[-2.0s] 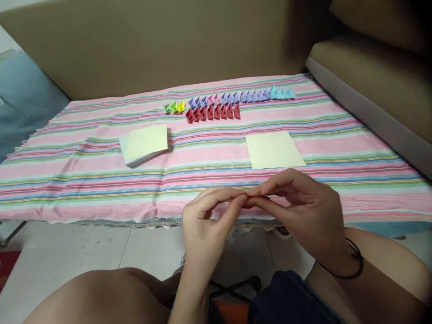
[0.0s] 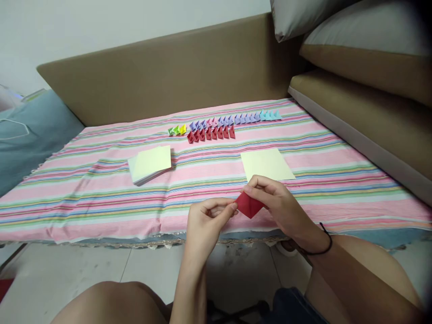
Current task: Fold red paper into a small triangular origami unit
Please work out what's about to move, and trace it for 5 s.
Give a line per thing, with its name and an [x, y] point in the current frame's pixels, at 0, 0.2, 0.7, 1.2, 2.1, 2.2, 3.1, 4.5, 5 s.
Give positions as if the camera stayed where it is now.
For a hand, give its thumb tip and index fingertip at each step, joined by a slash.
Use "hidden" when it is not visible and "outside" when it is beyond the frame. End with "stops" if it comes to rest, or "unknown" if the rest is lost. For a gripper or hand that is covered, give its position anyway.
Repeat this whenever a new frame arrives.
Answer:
red folded paper: [249, 203] [249, 205] [244, 193] [243, 191] [246, 194] [246, 193] [235, 206] [236, 198] [237, 199]
left hand: [240, 205]/[238, 203] [239, 206]/[238, 203] [234, 197]/[233, 195] [232, 194]/[230, 193] [242, 198]/[235, 187] [243, 200]/[238, 192] [231, 193]/[232, 198] [232, 197]/[232, 195] [230, 205]/[233, 201]
right hand: [245, 187]/[253, 198] [246, 185]/[252, 199] [241, 192]/[240, 195] [237, 200]/[235, 198] [240, 194]/[243, 194] [240, 192]/[243, 192] [237, 198]/[235, 199] [241, 204]/[240, 206] [245, 197]/[235, 198]

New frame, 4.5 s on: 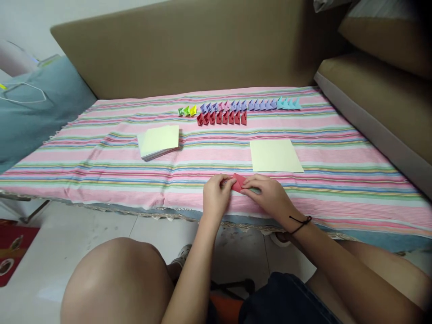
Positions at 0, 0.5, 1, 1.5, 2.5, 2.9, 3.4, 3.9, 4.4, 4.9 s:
left hand: [234, 181]/[234, 179] [231, 189]/[235, 185] [230, 192]/[237, 198] [237, 190]/[237, 192] [235, 208]/[242, 196] [237, 209]/[241, 195] [238, 208]/[240, 194] [235, 211]/[239, 197] [228, 204]/[234, 193] [228, 202]/[233, 191]
right hand: [242, 189]/[241, 191] [247, 183]/[237, 182] [242, 186]/[232, 185] [245, 182]/[233, 176] stops

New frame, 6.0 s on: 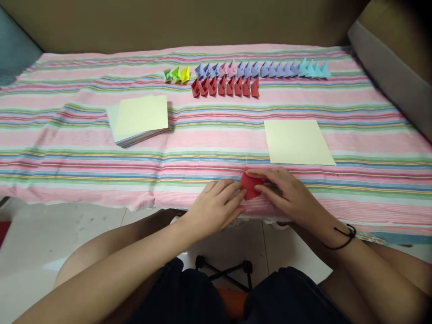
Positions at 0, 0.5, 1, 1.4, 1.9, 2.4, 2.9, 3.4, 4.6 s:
left hand: [244, 208]/[249, 192] [249, 200]/[246, 192] [248, 198]/[243, 195] [247, 198]/[244, 192] [248, 201]/[242, 198] [246, 207]/[247, 192] [245, 211]/[250, 187] [244, 209]/[243, 190] [246, 192]/[246, 191]
right hand: [257, 187]/[248, 173] [253, 189]/[247, 170] [257, 188]/[250, 176] [256, 186]/[248, 172] [254, 189]/[247, 182] [256, 192]/[251, 190] [261, 193]/[253, 185] stops

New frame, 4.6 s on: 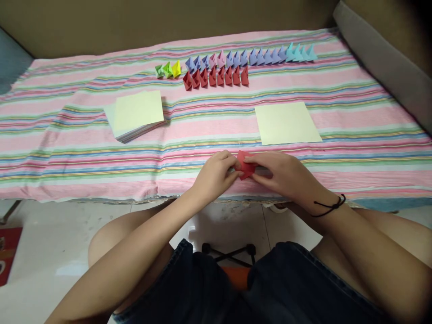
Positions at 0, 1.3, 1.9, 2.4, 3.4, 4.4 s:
left hand: [240, 173]/[240, 173] [237, 169]/[235, 170] [238, 162]/[235, 165] [240, 171]/[240, 172] [239, 177]/[251, 176] [239, 164]/[246, 165]

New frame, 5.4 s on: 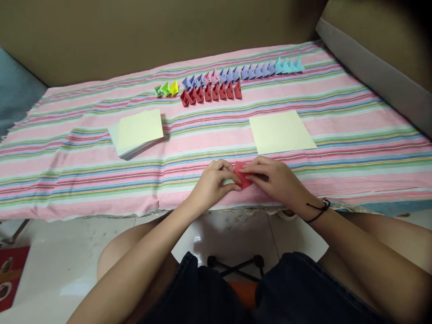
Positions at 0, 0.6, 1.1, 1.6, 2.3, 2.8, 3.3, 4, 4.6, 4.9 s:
left hand: [242, 188]/[243, 185] [244, 184]/[244, 185] [244, 187]/[245, 184] [242, 187]/[243, 189] [239, 181]/[239, 188] [240, 180]/[240, 186] [241, 183]/[237, 187] [242, 178]/[239, 182] [239, 180]/[239, 184] [239, 180]/[239, 183]

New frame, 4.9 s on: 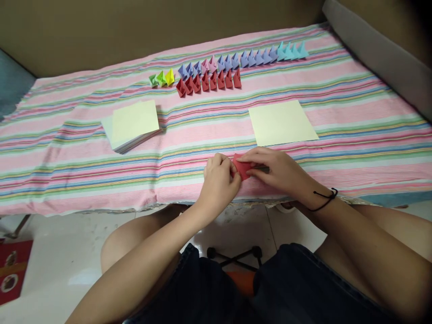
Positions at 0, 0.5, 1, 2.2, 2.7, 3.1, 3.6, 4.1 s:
red folded paper: [242, 167] [241, 166] [240, 166] [245, 166] [249, 171] [250, 175] [254, 168] [256, 178]
left hand: [237, 174]/[237, 176] [234, 172]/[235, 175] [231, 173]/[232, 175] [230, 171]/[234, 175] [237, 170]/[240, 166] [236, 174]/[239, 177] [239, 168]/[238, 158] [241, 183]/[246, 175]
right hand: [248, 170]/[235, 162] [247, 170]/[236, 163] [247, 171]/[237, 164] [242, 167]/[241, 156] [245, 171]/[244, 165] [248, 177]/[247, 169] [252, 167]/[253, 161] [255, 178]/[251, 170]

